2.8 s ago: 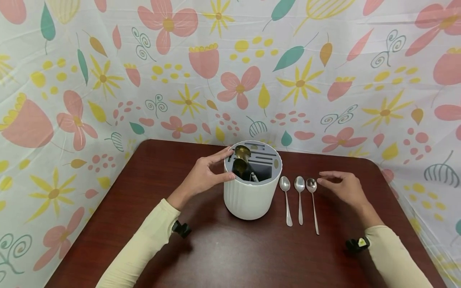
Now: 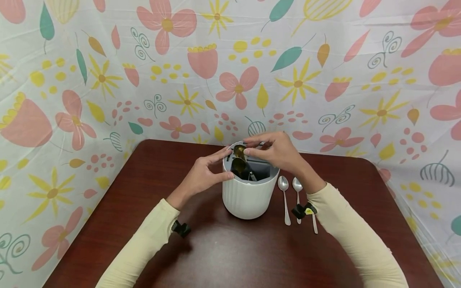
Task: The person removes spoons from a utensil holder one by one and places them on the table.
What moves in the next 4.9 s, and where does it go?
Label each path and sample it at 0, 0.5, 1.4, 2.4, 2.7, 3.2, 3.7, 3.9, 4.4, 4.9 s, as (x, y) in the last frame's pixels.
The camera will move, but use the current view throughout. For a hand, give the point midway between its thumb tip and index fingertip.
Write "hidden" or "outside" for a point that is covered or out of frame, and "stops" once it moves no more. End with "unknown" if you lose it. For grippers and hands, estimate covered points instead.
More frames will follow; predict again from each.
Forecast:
steel spoon with white patterned handle: (246, 162) (246, 162) (248, 162) (258, 145) (259, 135) (267, 122) (291, 116) (303, 117) (323, 134) (330, 158)
right hand: (252, 147) (252, 152) (256, 151) (273, 124) (276, 113) (286, 96) (311, 89) (324, 90) (342, 109) (344, 136)

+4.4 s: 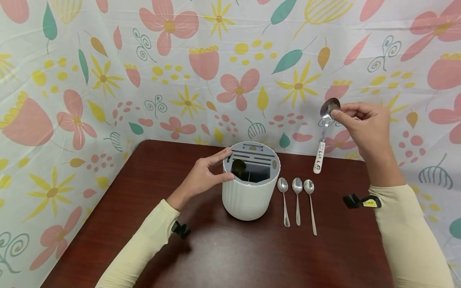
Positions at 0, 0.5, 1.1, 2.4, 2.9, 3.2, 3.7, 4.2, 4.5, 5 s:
steel spoon with white patterned handle: (323, 136) (331, 160) (327, 183) (330, 199) (328, 203) (328, 203) (326, 189) stops
right hand: (342, 112) (344, 138) (338, 160) (340, 181) (337, 185) (336, 188) (338, 186) (341, 168) (335, 157) (309, 139)

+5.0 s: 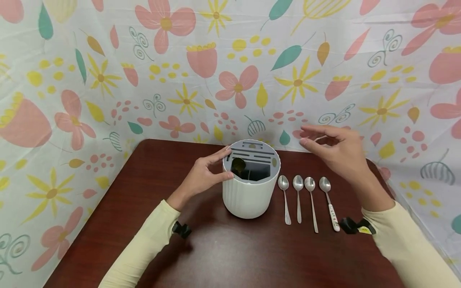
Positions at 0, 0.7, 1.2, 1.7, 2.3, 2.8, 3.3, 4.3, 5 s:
ornate gold spoon: (239, 169) (239, 169) (239, 169) (239, 169) (239, 169) (239, 170) (240, 170) (243, 163) (244, 150)
right hand: (309, 136) (264, 139) (252, 147) (247, 156) (246, 161) (246, 162) (247, 162) (253, 146) (257, 123)

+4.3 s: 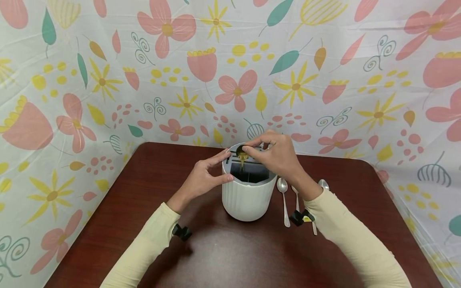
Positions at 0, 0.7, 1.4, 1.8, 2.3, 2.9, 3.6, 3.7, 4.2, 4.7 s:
ornate gold spoon: (242, 165) (243, 152) (254, 128) (269, 126) (300, 131) (331, 146) (347, 175) (348, 180) (350, 197) (348, 203)
right hand: (252, 147) (256, 125) (268, 97) (282, 94) (313, 99) (344, 119) (354, 150) (354, 155) (355, 173) (354, 180)

